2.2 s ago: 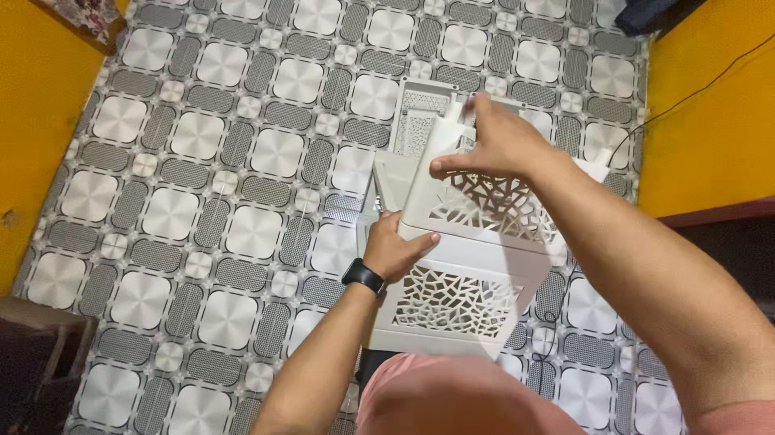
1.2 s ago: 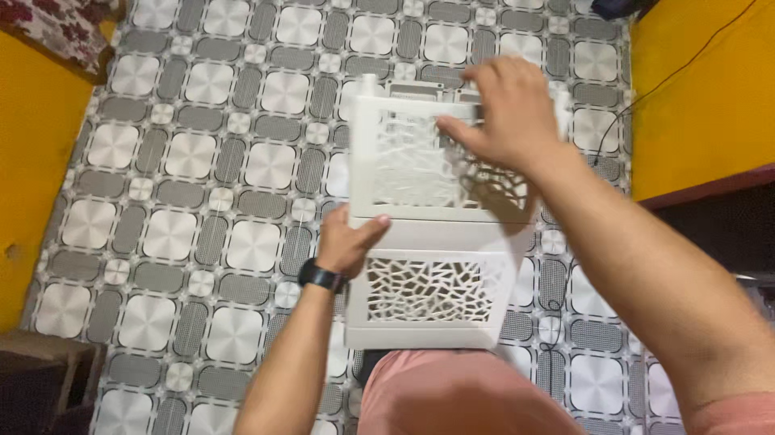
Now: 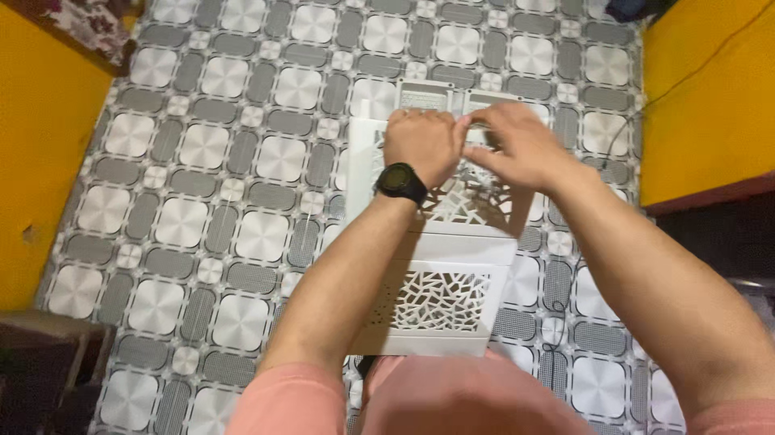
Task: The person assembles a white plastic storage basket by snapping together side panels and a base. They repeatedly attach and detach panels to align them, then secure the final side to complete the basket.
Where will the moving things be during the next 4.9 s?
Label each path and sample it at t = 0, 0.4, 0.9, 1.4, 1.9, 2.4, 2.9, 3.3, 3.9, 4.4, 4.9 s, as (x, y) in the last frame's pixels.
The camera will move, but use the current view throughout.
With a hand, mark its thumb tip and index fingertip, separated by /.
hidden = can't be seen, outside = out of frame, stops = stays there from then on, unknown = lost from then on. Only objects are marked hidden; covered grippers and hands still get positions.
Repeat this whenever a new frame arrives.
white plastic lattice storage rack: (438, 239) (442, 242) (439, 244) (425, 240) (424, 240) (438, 231) (440, 232) (435, 234) (431, 228) (437, 229) (442, 223)
left hand: (467, 118)/(444, 135) (492, 144)/(440, 134) (483, 145)/(432, 139) (550, 136)/(497, 143) (530, 159)/(496, 149) (461, 140)/(413, 128) (459, 141)/(426, 127) (401, 178)/(337, 146) (403, 203)/(372, 189) (408, 212)/(376, 206) (416, 215)/(392, 202)
right hand: (465, 156)/(472, 117) (503, 123)/(503, 131) (540, 146)/(514, 159) (523, 167)/(503, 171) (520, 175)/(507, 168) (523, 165)/(527, 164) (432, 98)/(448, 127) (423, 116)/(438, 135) (348, 133)/(370, 112) (361, 129)/(381, 111) (376, 129)/(382, 113)

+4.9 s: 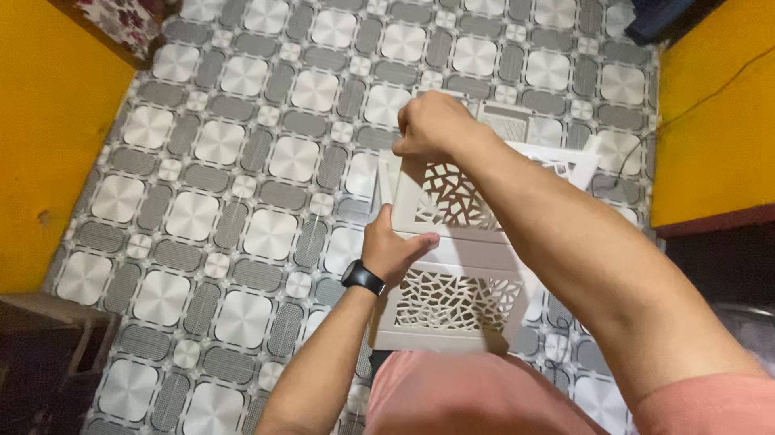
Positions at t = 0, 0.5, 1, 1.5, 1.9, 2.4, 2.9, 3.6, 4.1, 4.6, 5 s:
white plastic lattice storage rack: (460, 244) (459, 252) (458, 252) (448, 261) (441, 241) (426, 221) (438, 224) (458, 240) (444, 198) (478, 158) (483, 149)
left hand: (435, 235)/(411, 220) (416, 230)/(401, 221) (405, 229)/(393, 219) (407, 236)/(385, 233) (454, 245)/(426, 208) (458, 234)/(449, 186) (458, 239)/(453, 190) (442, 259)/(438, 236) (462, 205)/(434, 207) (454, 164)/(442, 163) (364, 154)/(389, 136)
right hand: (400, 148)/(405, 133) (435, 168)/(462, 156) (596, 132)/(607, 128) (561, 193)/(527, 205) (492, 144)/(513, 117) (462, 136)/(473, 125) (448, 148)/(457, 125) (467, 156)/(482, 117) (458, 311)/(493, 244) (589, 297)/(634, 249) (679, 240)/(663, 194)

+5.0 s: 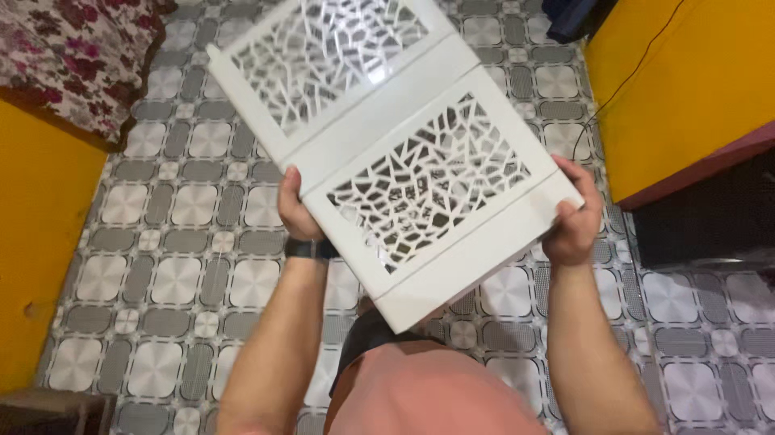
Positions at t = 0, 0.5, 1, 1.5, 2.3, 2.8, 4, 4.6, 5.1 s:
white plastic lattice storage rack: (394, 151) (402, 184) (422, 203) (430, 201) (442, 266) (445, 209) (364, 256) (361, 262) (368, 260)
left hand: (290, 174)/(314, 154) (325, 138)/(285, 98) (441, 105)/(417, 106) (451, 100)/(422, 106) (389, 189)/(380, 198) (331, 131)/(319, 143) (384, 163)/(345, 153) (395, 173)/(356, 159) (354, 181)/(306, 163)
right hand: (575, 202)/(561, 163) (521, 259)/(524, 239) (533, 296)/(537, 271) (568, 288)/(567, 255) (559, 236)/(547, 223) (627, 194)/(611, 185) (472, 197)/(476, 183) (395, 10)/(377, 26) (374, 86)/(365, 118)

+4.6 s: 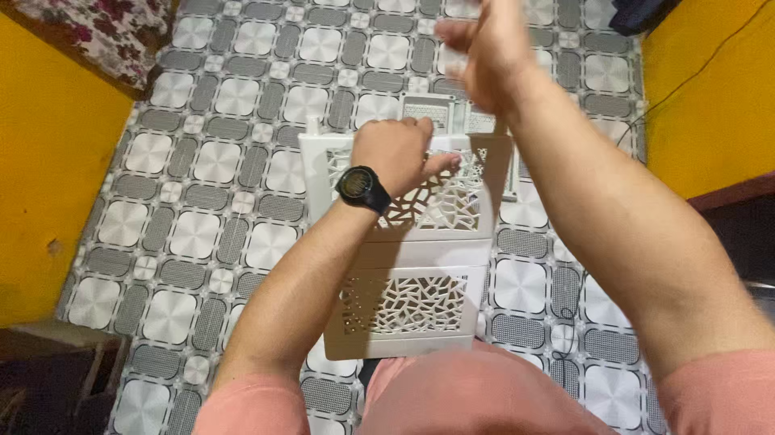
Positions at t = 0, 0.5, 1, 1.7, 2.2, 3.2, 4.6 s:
white plastic lattice storage rack: (406, 248) (414, 247) (416, 249) (415, 254) (423, 253) (425, 246) (423, 243)
left hand: (455, 161)/(412, 141) (411, 163)/(362, 139) (425, 164)/(376, 142) (374, 155)/(317, 143) (394, 156)/(352, 145) (400, 235)/(357, 219) (404, 233)/(372, 216)
right hand: outside (443, 65)/(425, 98) (398, 90)/(407, 82) (361, 129)/(384, 125) (375, 32)/(370, 64) (386, 126)/(403, 133) (322, 102)/(343, 76)

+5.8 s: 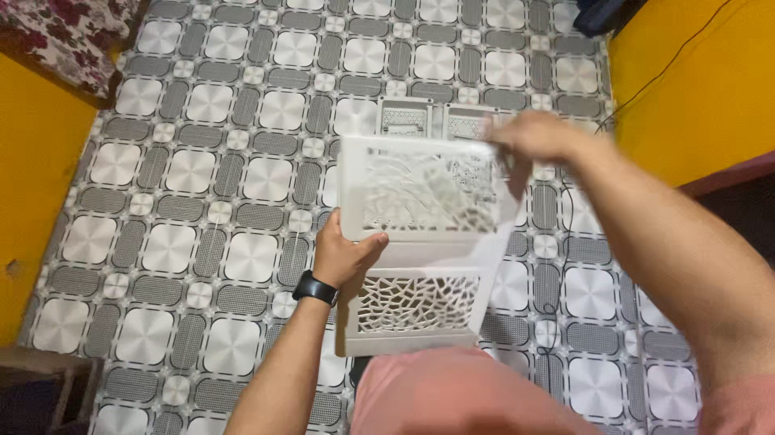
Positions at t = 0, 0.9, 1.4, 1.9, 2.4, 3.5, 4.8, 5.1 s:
white plastic lattice storage rack: (420, 247) (420, 252) (420, 254) (424, 253) (431, 257) (432, 252) (433, 259) (433, 258)
left hand: (384, 236)/(359, 213) (400, 242)/(375, 221) (402, 243)/(377, 222) (405, 238)/(381, 219) (406, 240)/(381, 220) (418, 179)/(387, 174) (506, 214)/(488, 168) (508, 212)/(488, 167)
right hand: (505, 97)/(507, 111) (372, 126)/(379, 115) (339, 114)/(369, 110) (430, 135)/(441, 131) (487, 148)/(503, 131) (480, 128)/(494, 103) (538, 175)/(515, 182) (543, 174)/(513, 181)

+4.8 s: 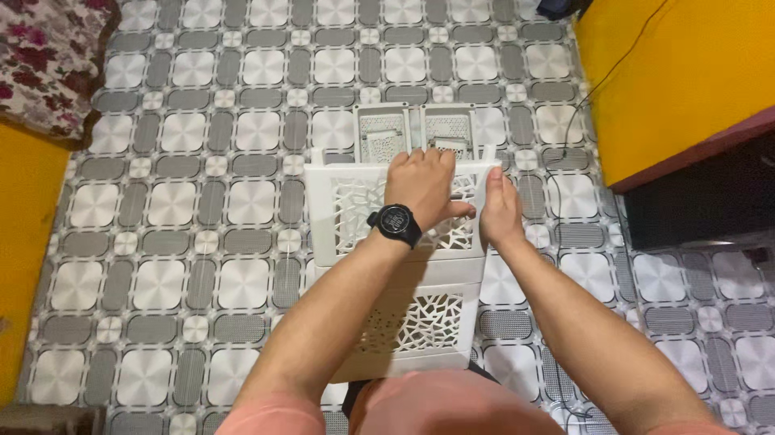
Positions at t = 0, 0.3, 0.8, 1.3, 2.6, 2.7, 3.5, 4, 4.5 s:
left hand: (467, 215)/(443, 171) (468, 213)/(442, 170) (466, 216)/(440, 173) (472, 213)/(451, 171) (404, 207)/(367, 170) (404, 208)/(364, 171) (383, 227)/(355, 218) (389, 240)/(354, 236) (364, 223)/(344, 213)
right hand: (497, 170)/(478, 179) (502, 169)/(477, 178) (493, 184)/(471, 188) (512, 71)/(511, 77) (385, 148)/(388, 128) (381, 135)/(385, 120) (402, 129)/(416, 133) (282, 137)/(307, 102) (348, 185)/(379, 166)

